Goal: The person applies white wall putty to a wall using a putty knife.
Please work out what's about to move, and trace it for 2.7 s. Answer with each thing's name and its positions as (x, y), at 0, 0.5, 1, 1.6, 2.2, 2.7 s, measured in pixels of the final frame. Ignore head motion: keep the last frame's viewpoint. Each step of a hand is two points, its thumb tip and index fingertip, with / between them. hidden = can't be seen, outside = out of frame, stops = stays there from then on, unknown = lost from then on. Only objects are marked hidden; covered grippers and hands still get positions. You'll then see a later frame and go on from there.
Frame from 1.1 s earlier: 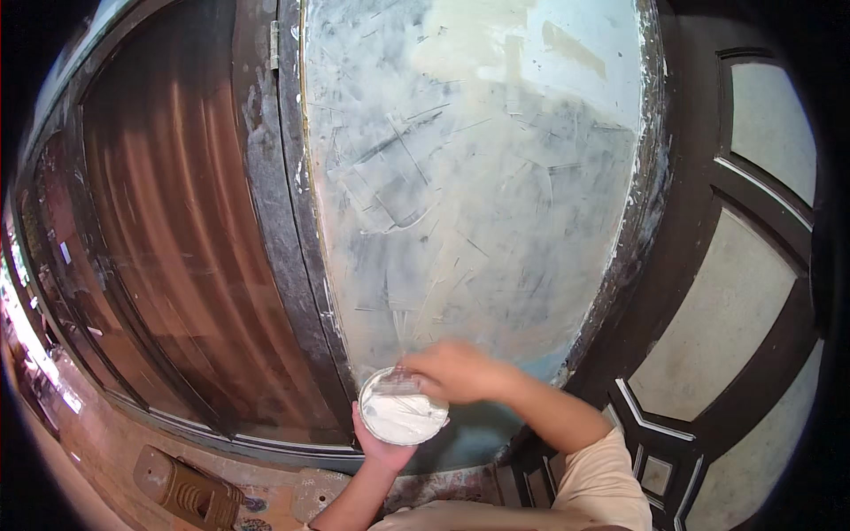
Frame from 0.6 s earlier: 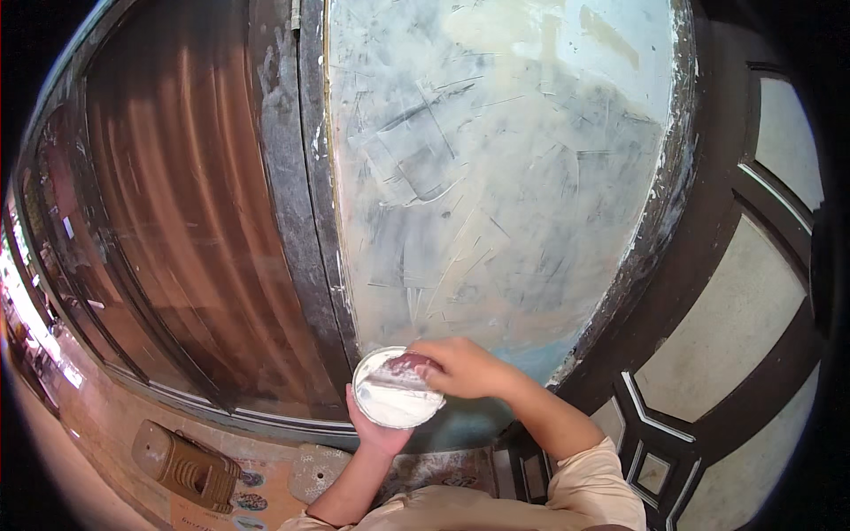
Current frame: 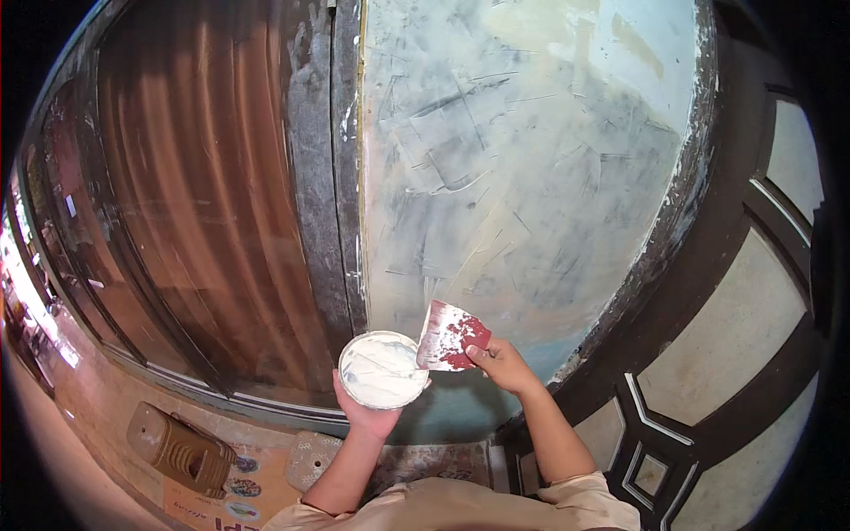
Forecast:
round tub of white putty: (382, 370) (377, 375) (354, 383) (359, 386) (362, 384) (375, 386)
red putty scraper: (452, 337) (443, 363) (415, 240) (405, 176) (439, 156) (415, 219)
left hand: (333, 367)/(375, 339) (327, 375)/(363, 346) (308, 380)/(345, 354) (313, 381)/(350, 357) (314, 378)/(354, 355) (327, 379)/(366, 358)
right hand: (465, 348)/(461, 356) (465, 364)/(448, 345) (443, 250)/(434, 237) (430, 193)/(419, 185) (459, 180)/(448, 168) (448, 222)/(430, 212)

